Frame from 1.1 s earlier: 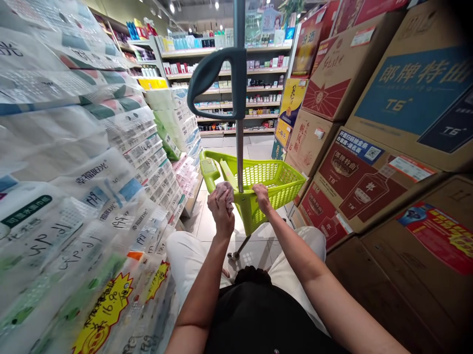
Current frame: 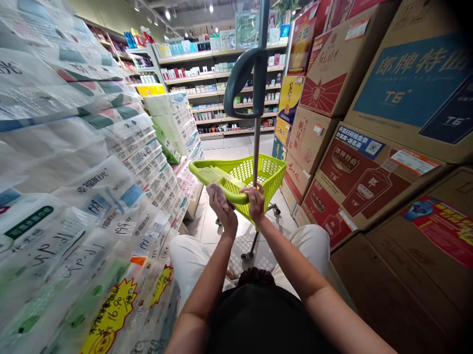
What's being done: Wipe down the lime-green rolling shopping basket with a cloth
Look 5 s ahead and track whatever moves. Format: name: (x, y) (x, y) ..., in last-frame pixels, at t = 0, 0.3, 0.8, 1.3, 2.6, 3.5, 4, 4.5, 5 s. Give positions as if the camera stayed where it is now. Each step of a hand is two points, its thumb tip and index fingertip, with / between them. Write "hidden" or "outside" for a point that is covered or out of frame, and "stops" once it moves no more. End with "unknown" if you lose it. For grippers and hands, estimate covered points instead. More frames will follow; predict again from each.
pale pink cloth: (217, 196) (200, 183) (218, 176) (222, 176) (202, 180) (216, 196) (213, 194) (213, 191) (213, 189)
left hand: (219, 197)/(212, 187) (209, 187)/(205, 179) (220, 176)/(225, 175) (226, 173)/(229, 173) (210, 180)/(211, 172) (213, 193)/(204, 187) (221, 193)/(205, 189) unknown
right hand: (251, 191)/(241, 196) (258, 193)/(251, 199) (260, 192)/(252, 198) (265, 190)/(256, 197) (263, 184)/(263, 193) (263, 186)/(265, 195) (264, 186)/(266, 197) (263, 187)/(265, 196) (265, 181)/(265, 189)

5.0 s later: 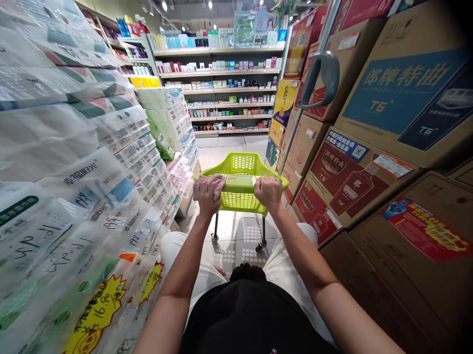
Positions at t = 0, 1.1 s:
pale pink cloth: (210, 186) (202, 192)
left hand: (219, 188)/(220, 179) (202, 182)/(208, 178)
right hand: (260, 180)/(261, 188) (272, 177)/(271, 183)

